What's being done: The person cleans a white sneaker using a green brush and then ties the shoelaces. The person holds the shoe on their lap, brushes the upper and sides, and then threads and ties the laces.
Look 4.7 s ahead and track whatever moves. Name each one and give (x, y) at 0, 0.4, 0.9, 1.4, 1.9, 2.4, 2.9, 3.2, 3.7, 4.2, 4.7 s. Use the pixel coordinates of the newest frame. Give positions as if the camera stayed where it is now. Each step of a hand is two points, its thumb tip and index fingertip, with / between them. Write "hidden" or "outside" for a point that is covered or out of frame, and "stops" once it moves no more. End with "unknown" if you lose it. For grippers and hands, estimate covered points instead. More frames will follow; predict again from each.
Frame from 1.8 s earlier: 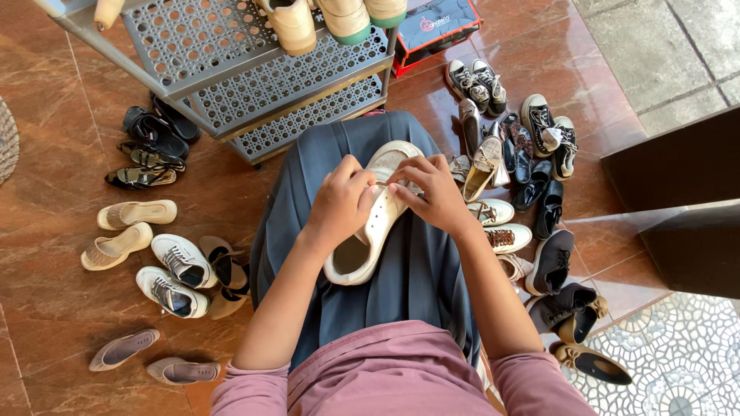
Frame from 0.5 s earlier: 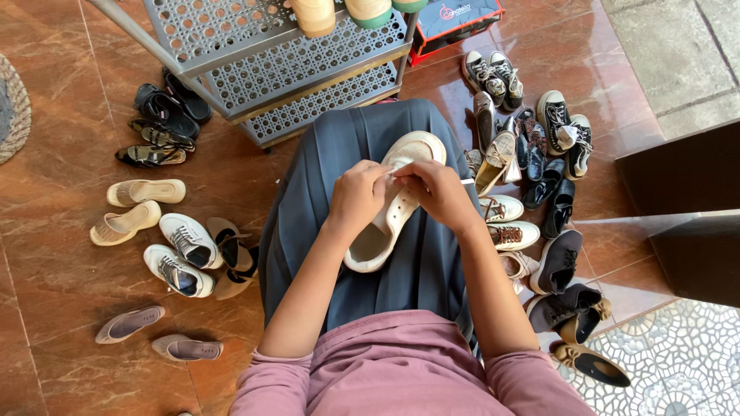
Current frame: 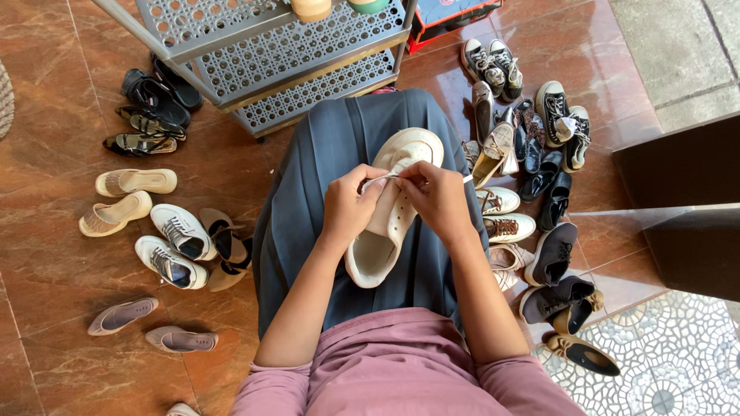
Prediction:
white sneaker: (391, 208) (391, 208) (391, 207) (391, 204) (389, 204) (381, 201) (363, 192) (366, 192) stops
white shoelace: (391, 176) (393, 177) (394, 178) (396, 173) (395, 172) (383, 170) (352, 161) (338, 162) (368, 159) stops
left hand: (380, 179)/(382, 172) (380, 183)/(383, 176) (382, 182)/(383, 177) (386, 178)/(370, 167) (388, 174)/(377, 161) (347, 156)/(342, 155) (280, 163)/(273, 164) (182, 189)/(181, 196) (352, 164)/(354, 161) (353, 157)/(350, 158) (322, 157)/(323, 164)
right hand: (401, 181)/(404, 175) (399, 183)/(407, 178) (398, 186)/(401, 183) (401, 182)/(405, 180) (397, 180)/(401, 173) (382, 197)/(405, 161) (373, 212)/(390, 165) (375, 214)/(391, 187) (376, 212)/(394, 178) (407, 168)/(401, 171) (410, 156)/(400, 157)

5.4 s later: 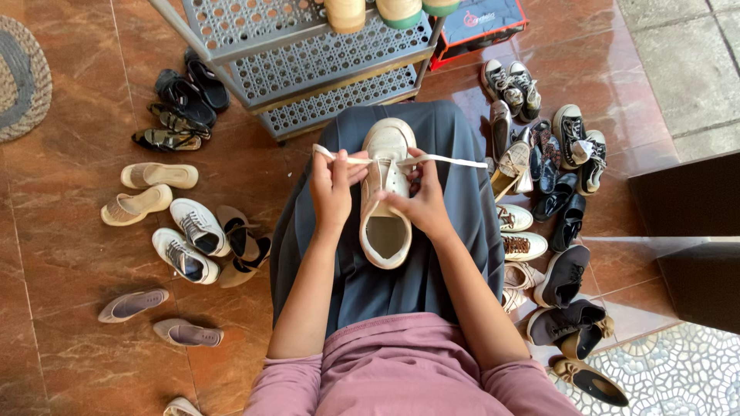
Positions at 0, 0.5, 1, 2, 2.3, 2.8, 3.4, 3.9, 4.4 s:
white shoelace: (390, 161) (368, 160) (389, 158) (390, 160) (390, 158) (403, 157) (398, 157) (395, 156) (390, 158)
left hand: (342, 155)/(345, 157) (231, 155)/(236, 156) (373, 161)/(367, 148) (365, 154)/(360, 160) (363, 163)/(333, 146) (388, 159)/(383, 155) (387, 161)/(381, 159) (384, 165)/(378, 163) (357, 157)/(345, 162)
right hand: (380, 196)/(409, 151) (391, 200)/(423, 146) (403, 171)/(408, 151) (413, 157)/(411, 156) (420, 159)/(430, 157) (404, 163)/(408, 150) (405, 164)/(410, 163) (404, 161)/(410, 167) (413, 153)/(423, 155)

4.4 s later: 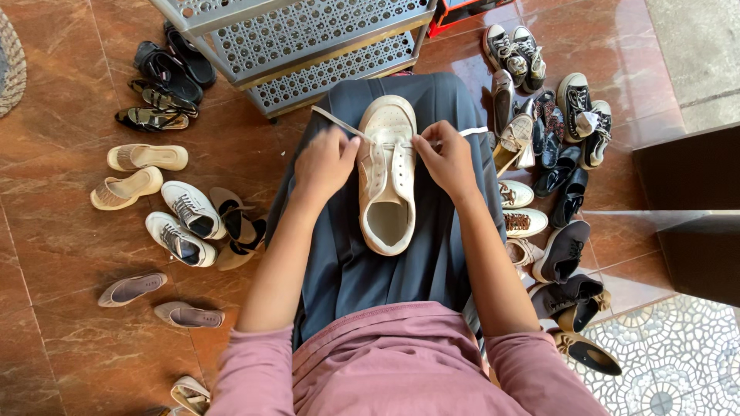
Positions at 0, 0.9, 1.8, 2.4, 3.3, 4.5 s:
white shoelace: (390, 143) (376, 138) (386, 142) (387, 133) (384, 130) (410, 5)
left hand: (355, 142)/(343, 147) (369, 144)/(362, 146) (354, 136)/(345, 128) (281, 119)/(282, 108) (249, 130)/(265, 122) outside
right hand: (414, 138)/(425, 140) (385, 152)/(383, 143) (400, 155)/(418, 158) (487, 104)/(467, 98) (546, 127)/(531, 125) outside

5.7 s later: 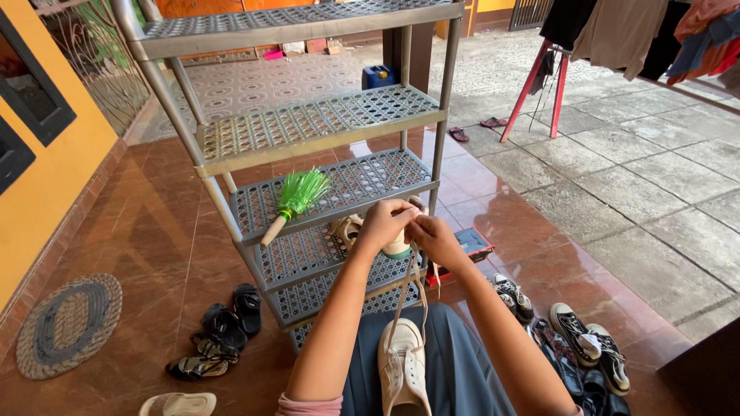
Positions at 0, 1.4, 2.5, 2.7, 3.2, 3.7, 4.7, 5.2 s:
white shoelace: (412, 277) (408, 254) (415, 296) (417, 301) (401, 286) (380, 281) (372, 263) (370, 250)
left hand: (416, 210)/(416, 213) (397, 163)/(404, 152) (393, 338)/(390, 336) (386, 308)/(383, 310) (375, 216)/(381, 223) (377, 209)/(384, 217) (351, 164)/(360, 167) (341, 140)/(348, 145)
right hand: (408, 225)/(409, 237) (425, 168)/(415, 181) (426, 238)/(414, 246) (433, 238)/(419, 243) (427, 231)/(412, 237) (374, 332)/(374, 331) (372, 342)/(374, 342) (373, 341)/(376, 343)

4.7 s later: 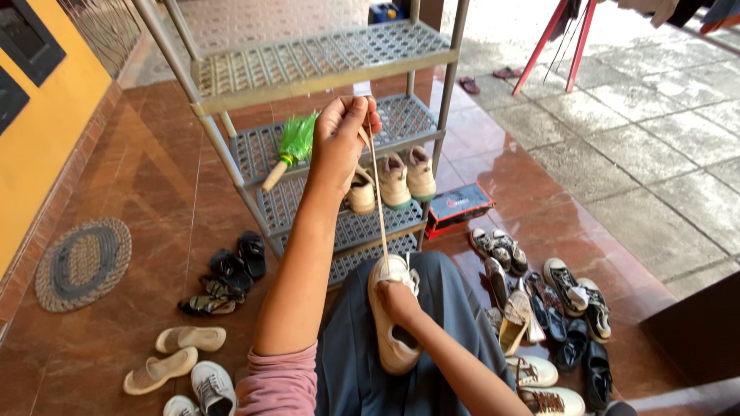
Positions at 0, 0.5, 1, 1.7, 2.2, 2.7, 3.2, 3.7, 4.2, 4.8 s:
white shoelace: (379, 208) (378, 195) (393, 199) (418, 148) (420, 148) (419, 139) (419, 276) (418, 290) stops
left hand: (360, 100)/(369, 105) (350, 73)/(358, 78) (388, 101)/(380, 105) (402, 32)/(420, 27) (419, 36)/(424, 48) outside (345, 227)/(344, 227) (390, 325)/(384, 310) (381, 342)/(377, 335) (381, 310)/(385, 299)
right hand: (377, 291)/(379, 291) (378, 289)/(381, 292) (434, 200)/(425, 214) (448, 22)/(433, 24) (435, 26)/(426, 15) (438, 12)/outside (446, 210)/(438, 211) (410, 306)/(402, 306) (415, 308)/(409, 304) (403, 304)/(401, 297)

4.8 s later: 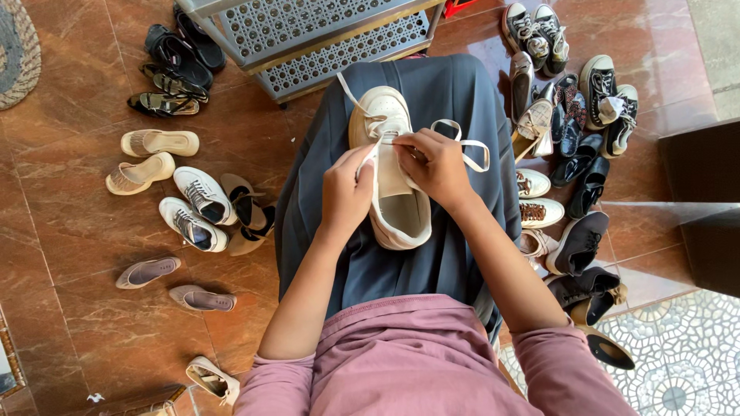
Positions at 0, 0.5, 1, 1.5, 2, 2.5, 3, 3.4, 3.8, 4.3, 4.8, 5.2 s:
white sneaker: (390, 169) (388, 169) (388, 169) (390, 166) (390, 169) (390, 170) (391, 168) (393, 167) (390, 170) (404, 175) (438, 138) (395, 174)
white shoelace: (416, 132) (414, 136) (412, 132) (360, 144) (345, 158) (375, 144) (332, 173) (342, 185) (373, 148) (364, 183) (314, 194) (306, 258)
left hand: (366, 161)/(373, 143) (364, 167)/(369, 150) (378, 147)/(378, 142) (181, 167)/(180, 165) (258, 164)/(256, 162) (375, 153)/(372, 151) (285, 195)/(289, 197) (321, 208)/(318, 206) (377, 155)/(375, 145) (350, 199)/(353, 199) (179, 282)/(194, 282) (147, 401)/(165, 411)
right hand: (399, 152)/(397, 142) (393, 158)/(390, 149) (390, 155)/(388, 145) (391, 185)/(429, 122) (395, 186)/(430, 123) (393, 185)/(427, 128) (392, 186)/(424, 130) (396, 185)/(421, 131) (400, 185)/(414, 138) (435, 169)/(429, 153) (483, 123)/(463, 98) (415, 150)/(392, 142)

